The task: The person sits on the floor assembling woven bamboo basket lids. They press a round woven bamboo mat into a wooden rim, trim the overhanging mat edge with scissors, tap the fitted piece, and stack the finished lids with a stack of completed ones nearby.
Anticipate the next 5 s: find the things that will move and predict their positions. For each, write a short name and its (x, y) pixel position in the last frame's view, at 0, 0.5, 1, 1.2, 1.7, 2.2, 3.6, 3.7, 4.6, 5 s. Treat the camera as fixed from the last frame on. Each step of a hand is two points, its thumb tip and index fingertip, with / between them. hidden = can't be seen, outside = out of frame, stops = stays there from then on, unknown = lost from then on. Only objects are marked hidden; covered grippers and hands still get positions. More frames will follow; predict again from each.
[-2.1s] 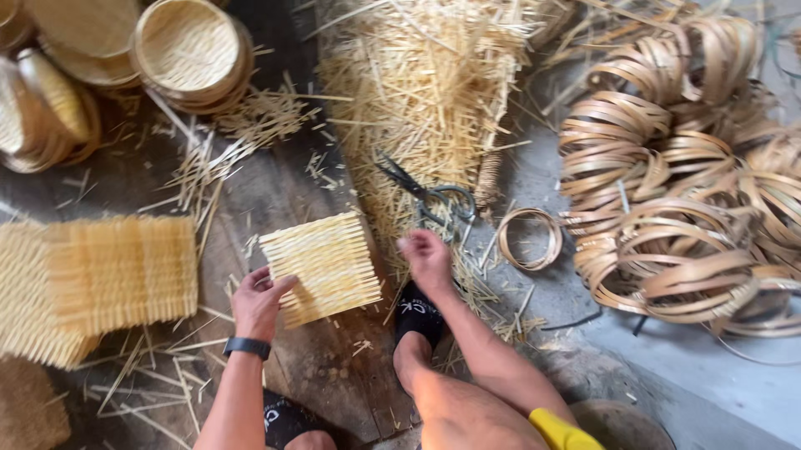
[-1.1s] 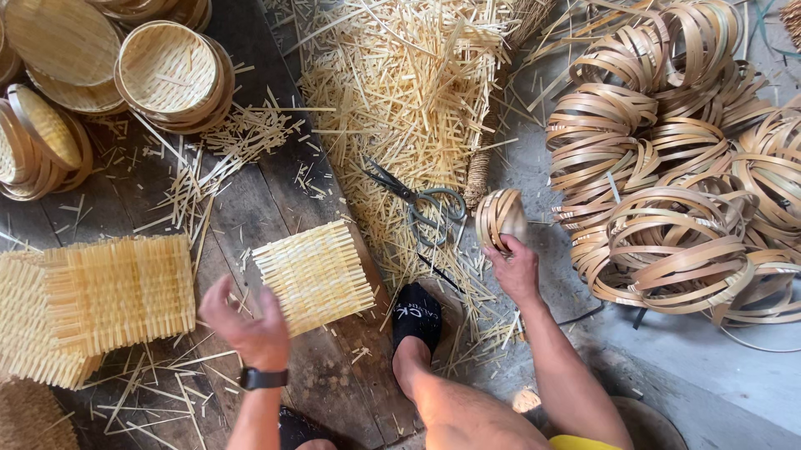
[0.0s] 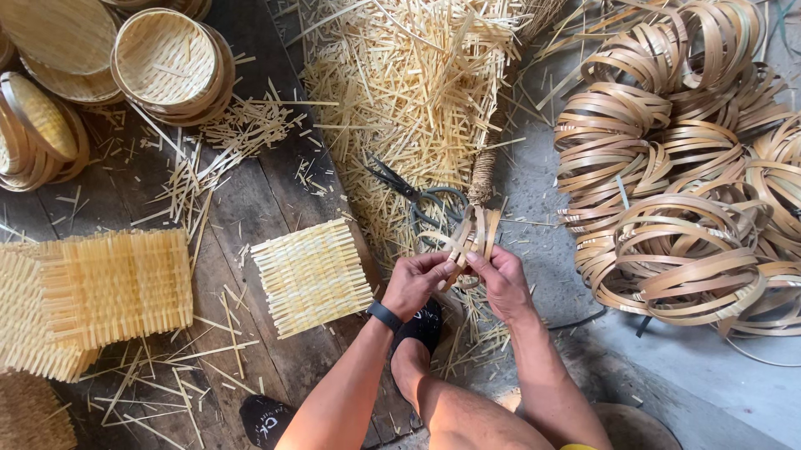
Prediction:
small bunch of bamboo rings: (473, 244) (514, 234) (512, 197) stops
bamboo rim ring: (446, 243) (463, 244) (455, 258) (451, 258) (432, 260) (404, 335) outside (237, 439) (287, 329) (291, 347)
left hand: (451, 266)/(456, 257) (445, 251)/(445, 244) (422, 245)/(427, 238) (421, 245)/(426, 237) (390, 243)/(400, 237) (352, 263)/(375, 289) (142, 441)/outside (141, 411)/(156, 420) (250, 340)/(240, 336) (253, 360)/(243, 355)
right hand: (469, 256)/(460, 249) (504, 236)/(499, 226) (507, 191)/(516, 194) (502, 202)/(499, 200) (541, 210)/(556, 206) (385, 299)/(387, 287) (267, 419)/(273, 419) (278, 393)/(285, 381) (319, 311)/(323, 300) (325, 330)/(327, 319)

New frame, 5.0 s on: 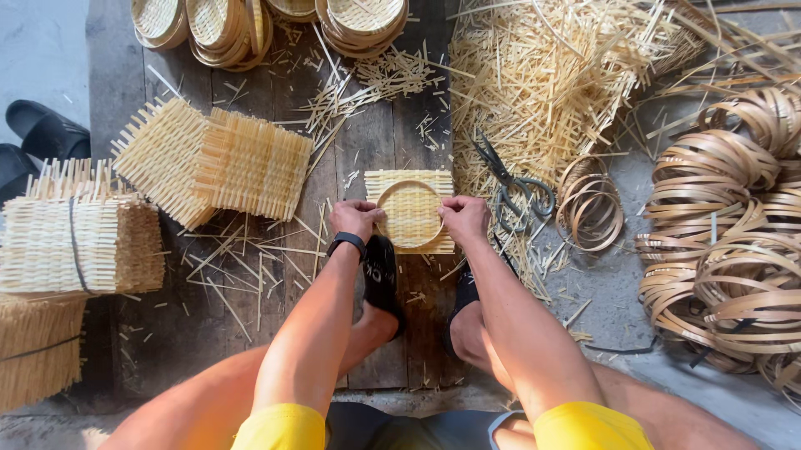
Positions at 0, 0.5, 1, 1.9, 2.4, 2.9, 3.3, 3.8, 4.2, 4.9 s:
woven bamboo mat: (409, 211) (409, 211) (409, 211) (419, 196) (417, 197) (411, 201) (421, 212) (431, 193) (446, 183) (446, 189)
bamboo rim ring: (411, 214) (403, 202) (404, 194) (416, 169) (417, 173) (411, 178) (424, 209) (459, 202) (455, 170) (450, 175)
large metal scissors: (508, 183) (508, 183) (508, 183) (508, 183) (508, 183) (508, 183) (508, 183) (525, 177) (525, 191) (487, 208)
round wooden mold with handle: hidden hidden hidden hidden hidden hidden hidden (456, 201) (455, 170) (451, 176)
left hand: (381, 212)/(373, 207) (372, 201)/(366, 196) (378, 182)/(372, 173) (414, 127)/(413, 132) (414, 130)/(409, 130) (393, 150)/(393, 163) (424, 187)/(418, 168) (446, 233)/(452, 217) (467, 190)/(462, 151) (464, 197)/(449, 156)
right hand: (441, 209)/(444, 203) (433, 196)/(437, 189) (439, 180)/(441, 181) (432, 139)/(437, 149) (425, 136)/(429, 132) (399, 134)/(411, 144) (558, 134)/(563, 137) (560, 196)/(575, 173) (540, 182)/(538, 175) (508, 191)/(523, 186)

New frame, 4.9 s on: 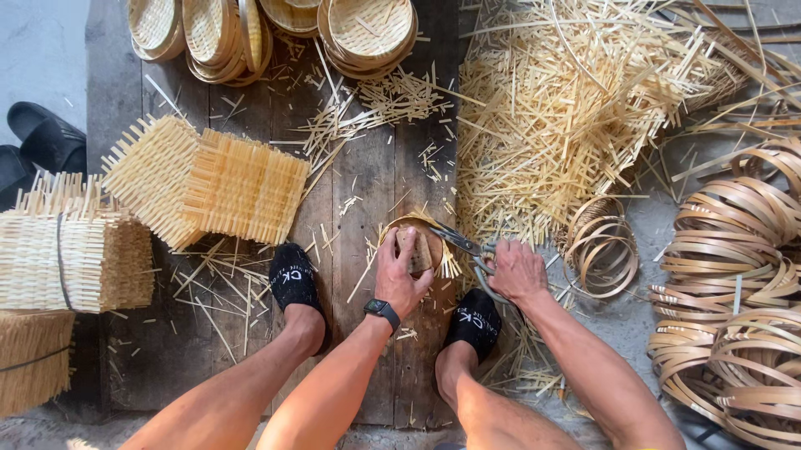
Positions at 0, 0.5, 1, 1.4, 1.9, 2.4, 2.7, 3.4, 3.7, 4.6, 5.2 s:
woven bamboo mat: (425, 238) (418, 238) (419, 243) (416, 243) (409, 244) (410, 243) (405, 232) hidden hidden hidden hidden
bamboo rim ring: (412, 247) (412, 249) (414, 249) (413, 251) (413, 250) (413, 251) (405, 247) (417, 248) (414, 247) (421, 263) (422, 260)
large metal scissors: (476, 251) (481, 251) (479, 246) (473, 244) (472, 244) (464, 240) (473, 242) (467, 242) (469, 240) (513, 216) (513, 216)
round wooden mold with handle: (413, 249) (415, 250) (417, 250) (417, 250) (415, 249) (416, 251) (410, 246) (421, 249) (419, 246) (423, 266) (424, 257)
left hand: (428, 272)/(412, 228) (424, 273)/(408, 229) (413, 274)/(426, 237) (413, 276)/(433, 246) (425, 275)/(434, 248) (411, 278)/(432, 261) (410, 273)/(414, 228) (411, 265)/(433, 230) (429, 273)/(442, 241) (419, 232)/(419, 228) (400, 237)/(402, 234)
right hand: (485, 261)/(503, 255) (499, 256)/(507, 250) (492, 256)/(509, 250) (495, 252)/(505, 244) (487, 254)/(504, 245) (483, 256)/(499, 242) (496, 250)/(504, 245) (482, 256)/(500, 243) (490, 257)/(503, 238) (452, 254)/(456, 238) (453, 262)/(450, 267)

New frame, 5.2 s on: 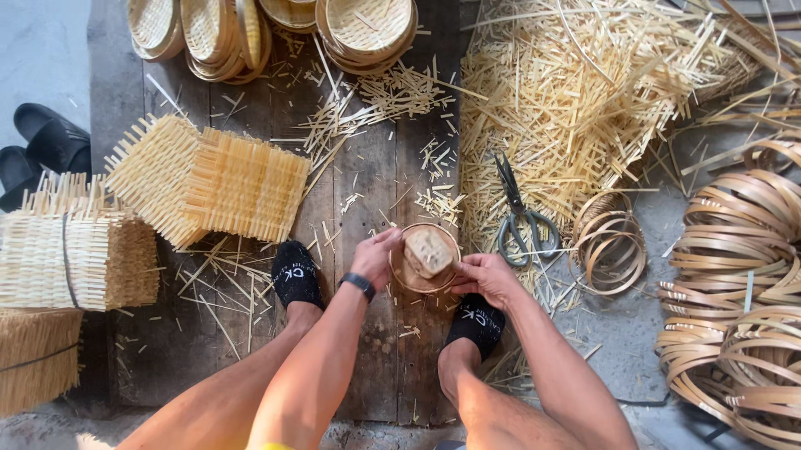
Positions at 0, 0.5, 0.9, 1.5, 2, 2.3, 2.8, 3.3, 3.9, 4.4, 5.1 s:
woven bamboo mat: hidden hidden (426, 251) (374, 159) (363, 14) stops
bamboo rim ring: (424, 257) (418, 260) (426, 251) (374, 159) (363, 14) stops
round wooden mold with handle: (425, 255) (417, 260) (428, 273) (448, 275) (426, 263) (403, 259) (397, 256) (400, 255) (395, 250) (394, 258) (391, 271)
woven bamboo mat with long prongs: hidden hidden hidden hidden hidden hidden hidden hidden (228, 181) (387, 249) (432, 203)
woven bamboo mat: hidden hidden hidden hidden hidden hidden (250, 179) (258, 177) (227, 181) (390, 254) (344, 214)
left hand: (401, 235)/(404, 232) (396, 268)/(402, 270) (410, 249)/(408, 242) (316, 138)/(335, 139) (404, 245)/(410, 249) (332, 223)/(321, 218) (241, 216)/(240, 225) (238, 212)/(225, 219) (175, 186)/(173, 192) (335, 222)/(328, 214) (288, 221)/(287, 218)
right hand: (455, 260)/(452, 265) (437, 270)/(438, 275) (420, 276)/(431, 267) (465, 267)/(454, 264) (458, 258)/(431, 262) (423, 264)/(422, 250) (420, 264)/(420, 249) (422, 267)/(423, 253) (425, 264)/(428, 251) (427, 248)/(433, 247) (476, 232)/(472, 227)

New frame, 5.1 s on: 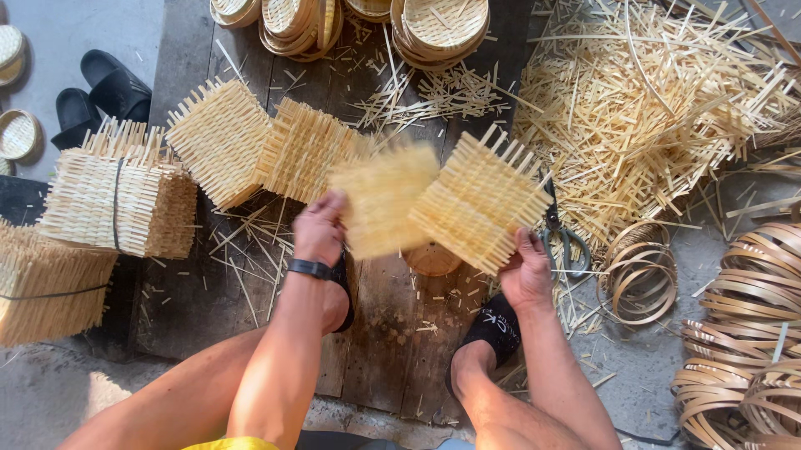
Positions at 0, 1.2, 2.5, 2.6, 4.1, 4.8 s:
woven bamboo mat with long prongs: (482, 200) (431, 237) (424, 245) stops
woven bamboo mat: (386, 200) (304, 187) stops
bamboo rim ring: hidden hidden (544, 391) (522, 398) (424, 268) (423, 254)
left hand: (338, 196)/(336, 193) (408, 239)/(393, 225) (491, 258)/(523, 319) (482, 250)/(519, 330) (390, 220)/(385, 230) (389, 237)/(385, 234)
right hand: (524, 235)/(520, 229) (491, 240)/(497, 235) (536, 343)/(543, 327) (513, 351)/(516, 336) (469, 260)/(468, 255) (456, 255)/(461, 247)

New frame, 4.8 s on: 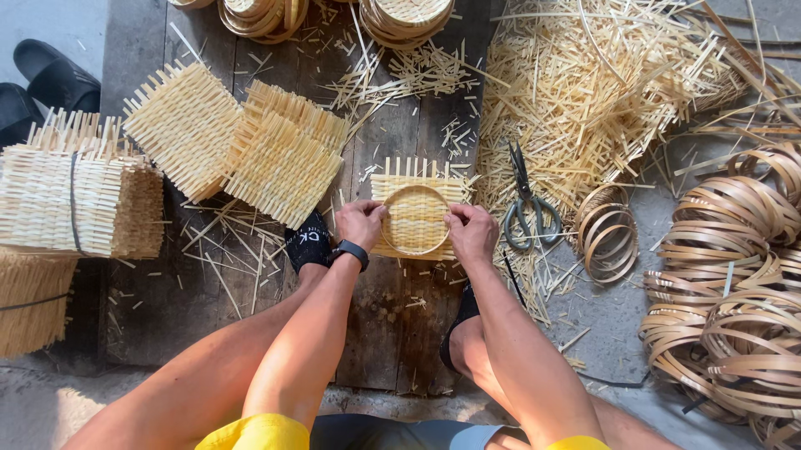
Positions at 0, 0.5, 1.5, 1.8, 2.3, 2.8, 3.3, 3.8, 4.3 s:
large metal scissors: (526, 200) (526, 200) (526, 200) (526, 200) (526, 200) (526, 200) (526, 200) (541, 193) (537, 232)
round wooden mold with handle: hidden hidden hidden hidden hidden hidden (442, 240) (452, 212) (459, 197)
woven bamboo mat with long prongs: (417, 212) (417, 212) (417, 212) (417, 212) (421, 205) (420, 198) (447, 205) (460, 196) (467, 188)
bamboo rim ring: (416, 220) (415, 224) (413, 218) (409, 218) (416, 210) (420, 199) (443, 222) (452, 211) (458, 197)
left hand: (381, 207)/(376, 204) (383, 213)/(378, 209) (382, 208)/(375, 202) (402, 193)/(404, 173) (417, 172)/(417, 172) (425, 160)/(420, 162) (427, 212)/(429, 209) (457, 245)/(444, 208) (466, 220)/(475, 189)
right hand: (448, 217)/(451, 209) (447, 220)/(452, 212) (443, 214)/(448, 206) (415, 238)/(414, 257) (405, 235)/(401, 253) (442, 182)/(446, 190) (604, 202)/(617, 199) (542, 232)/(566, 211) (522, 232)/(545, 234)

